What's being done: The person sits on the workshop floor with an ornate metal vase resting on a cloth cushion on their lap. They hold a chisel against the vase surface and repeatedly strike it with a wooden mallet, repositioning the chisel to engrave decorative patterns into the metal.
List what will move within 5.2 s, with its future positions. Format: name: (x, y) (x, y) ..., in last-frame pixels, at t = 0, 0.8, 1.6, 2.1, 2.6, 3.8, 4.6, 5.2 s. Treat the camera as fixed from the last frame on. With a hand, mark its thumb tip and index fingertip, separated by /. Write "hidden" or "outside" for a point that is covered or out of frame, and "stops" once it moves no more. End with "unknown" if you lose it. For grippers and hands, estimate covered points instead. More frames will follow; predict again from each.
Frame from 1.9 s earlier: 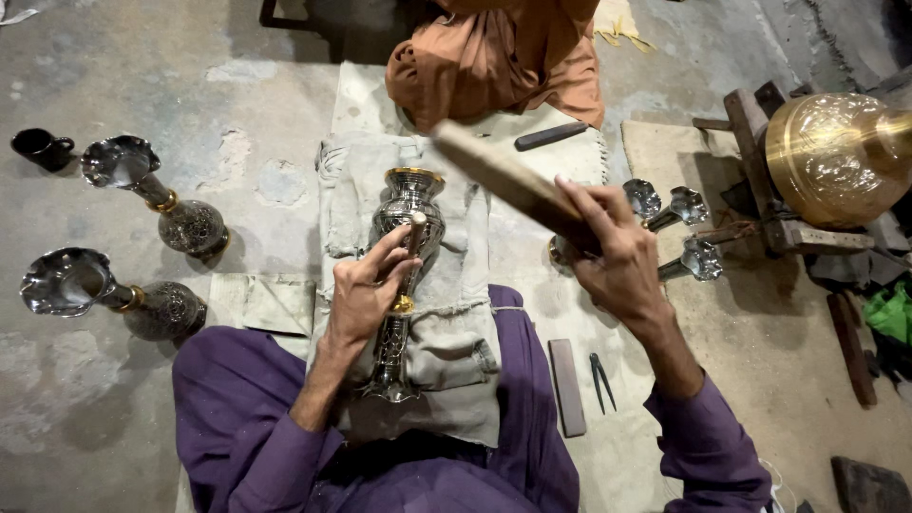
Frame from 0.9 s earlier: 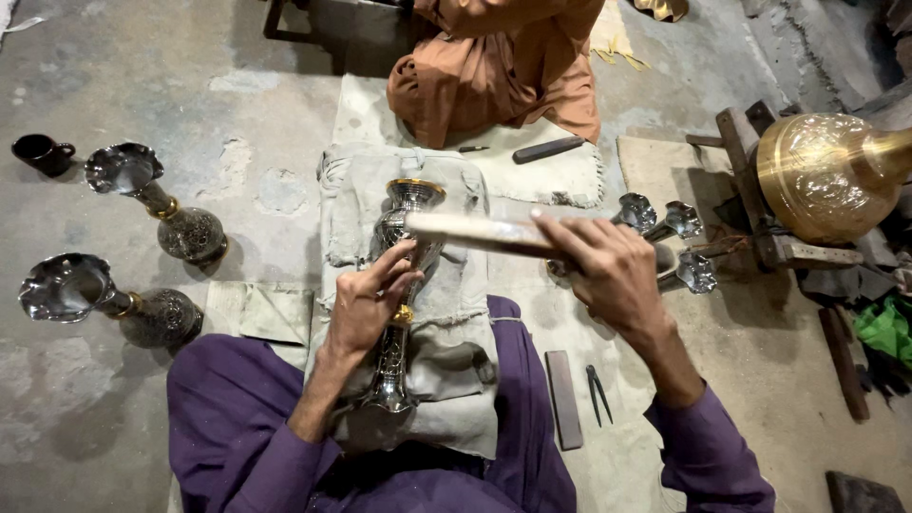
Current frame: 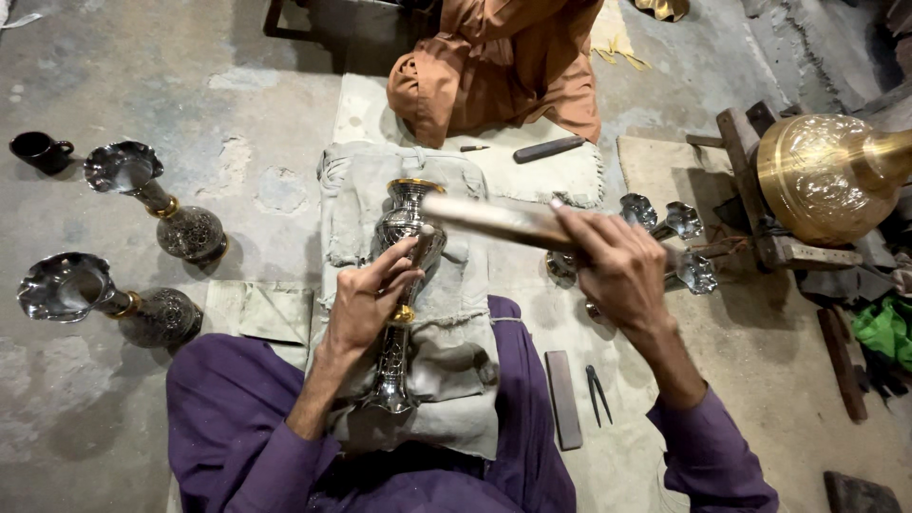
flat wooden mallet: (534, 229) (537, 217) (530, 207) (522, 214) (512, 233) (534, 251) (540, 268) (532, 271)
small metal chisel: (419, 248) (421, 244) (421, 243) (420, 244) (413, 249) (452, 253) stops
left hand: (413, 274)/(413, 235) (413, 276)/(411, 231) (414, 276)/(411, 230) (415, 274)/(412, 232) (408, 267)/(415, 235) (430, 275)/(458, 236) stops
right hand: (569, 241)/(558, 203) (576, 236)/(561, 194) (569, 239)/(557, 193) (561, 235)/(543, 194) (554, 253)/(536, 218) (537, 291)/(549, 253) (557, 292)/(557, 268) (558, 293)/(555, 267)

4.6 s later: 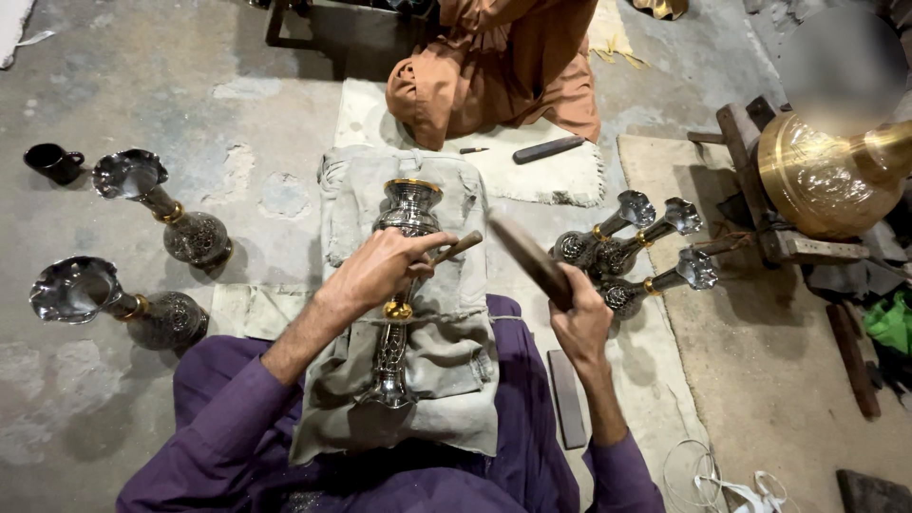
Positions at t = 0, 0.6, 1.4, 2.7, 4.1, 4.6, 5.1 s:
flat wooden mallet: (539, 265) (531, 268) (564, 285) (565, 268) (529, 269) (594, 290) (521, 243)
small metal chisel: (452, 251) (454, 250) (451, 251) (453, 257) (453, 258) (375, 205) (428, 234)
left hand: (429, 272)/(455, 236) (430, 272)/(454, 236) (429, 272)/(454, 235) (433, 272)/(457, 242) (431, 278)/(458, 243) (382, 230)/(375, 188) (419, 256)/(428, 221)
right hand: (556, 288)/(555, 265) (558, 289)/(553, 264) (544, 298)/(548, 273) (528, 291)/(539, 270) (551, 291)/(546, 270) (522, 331)/(548, 311) (496, 323)/(514, 292)

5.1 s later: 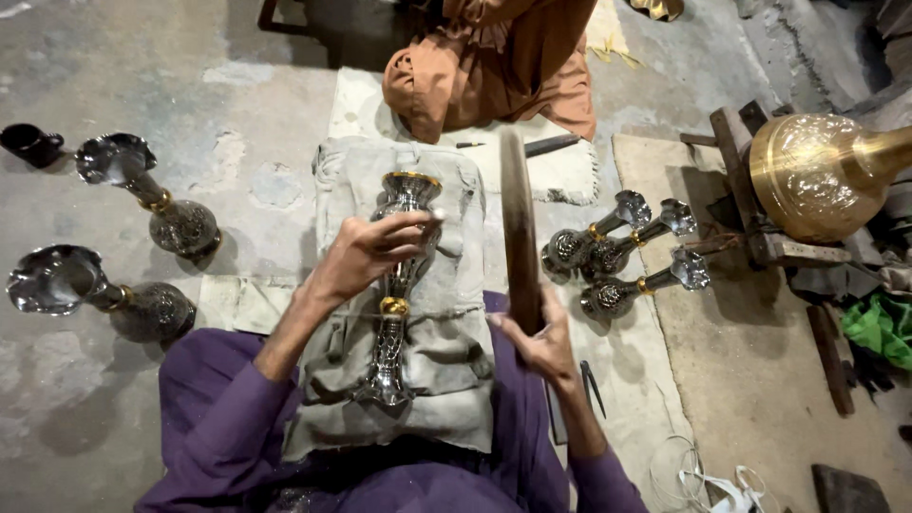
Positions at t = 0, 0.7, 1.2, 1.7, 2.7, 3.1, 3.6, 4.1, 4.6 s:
flat wooden mallet: (520, 239) (535, 198) (512, 216) (501, 227) (573, 225) (523, 226) (558, 219) (518, 241) (595, 230)
small metal chisel: (428, 228) (441, 237) stops
left hand: (417, 250)/(428, 214) (428, 257)/(444, 221) stops
right hand: (493, 319)/(512, 288) (520, 255)/(544, 232) (546, 253)/(550, 227) (546, 254)/(544, 233) (541, 255)/(558, 231) (552, 260)/(558, 233) (551, 262)/(579, 227) (552, 265)/(551, 232) (559, 259)/(573, 232)

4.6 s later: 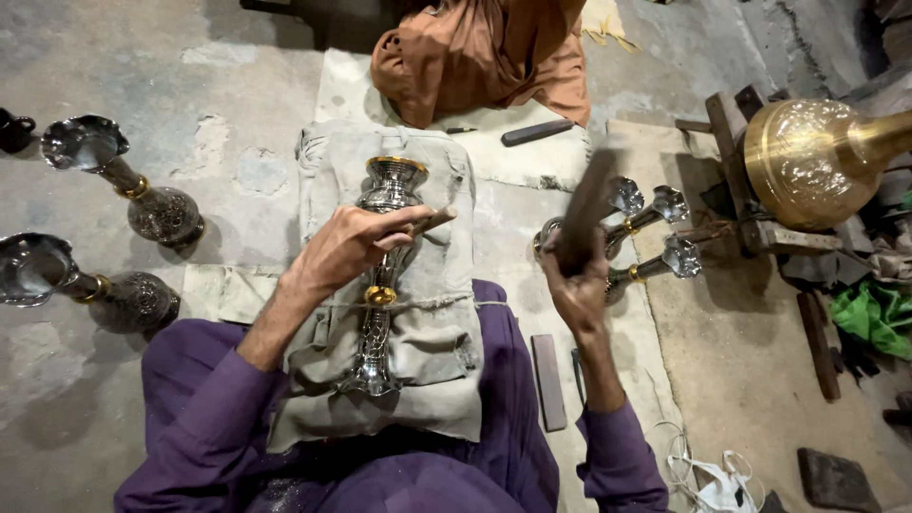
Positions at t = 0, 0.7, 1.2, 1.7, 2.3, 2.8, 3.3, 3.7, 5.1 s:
flat wooden mallet: (586, 214) (556, 231) (546, 231) (532, 219) (569, 218) (596, 223) (586, 224) (560, 241) (576, 170)
right hand: (549, 243)/(563, 215) (548, 248)/(565, 211) (546, 244)/(559, 215) (561, 248)/(566, 218) (540, 237)/(550, 216) (557, 239)/(578, 210) (555, 245)/(562, 222) (550, 248)/(542, 223) (516, 223)/(528, 198)

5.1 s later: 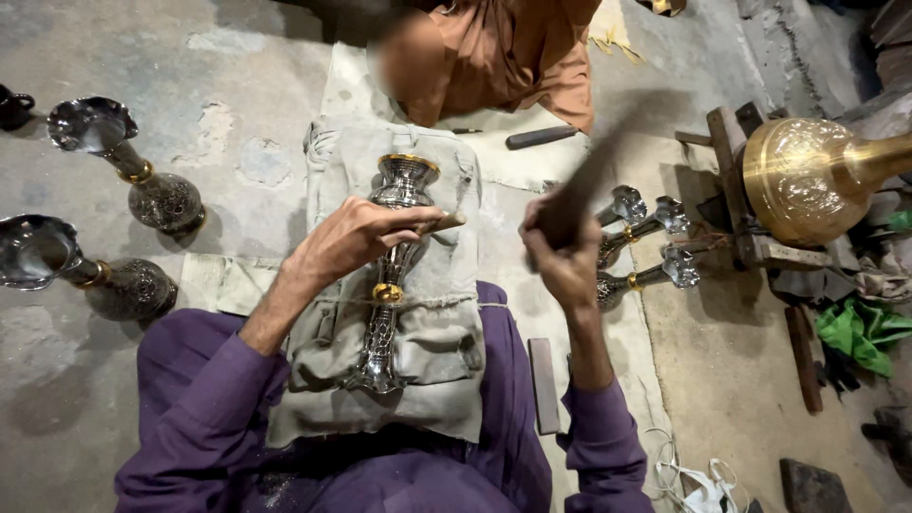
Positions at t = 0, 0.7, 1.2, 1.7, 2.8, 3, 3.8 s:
flat wooden mallet: (587, 178) (583, 288) (541, 196) (510, 187) (538, 186) (533, 180) (523, 192)
small metal chisel: (439, 225) (346, 168) (411, 189) (410, 201) stops
left hand: (418, 246)/(440, 210) (358, 202)/(349, 156) (412, 218)/(410, 175) (406, 221)/(406, 181) stops
right hand: (524, 228)/(538, 203) (470, 330)/(497, 309) (525, 265)/(543, 231) (551, 225)/(543, 176) (581, 189)/(552, 157) (571, 198)/(548, 156) (574, 196)/(551, 159)

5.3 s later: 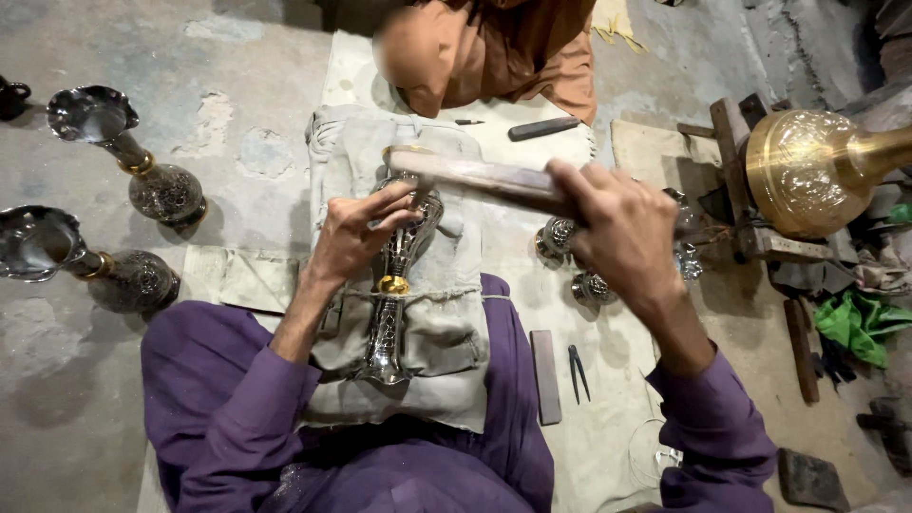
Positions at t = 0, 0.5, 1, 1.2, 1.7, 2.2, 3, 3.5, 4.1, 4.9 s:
flat wooden mallet: (520, 187) (535, 143) (499, 162) (503, 169) (483, 173) (478, 148) (482, 177) (507, 197) (505, 194) (557, 153)
right hand: (578, 207)/(561, 160) (573, 206)/(570, 138) (557, 182)/(539, 133) (552, 180)/(523, 139) (527, 176)/(492, 141) (538, 186)/(522, 125) (543, 184)/(510, 139) (559, 226)/(531, 169) (548, 238)/(535, 184) (573, 215)/(584, 156)

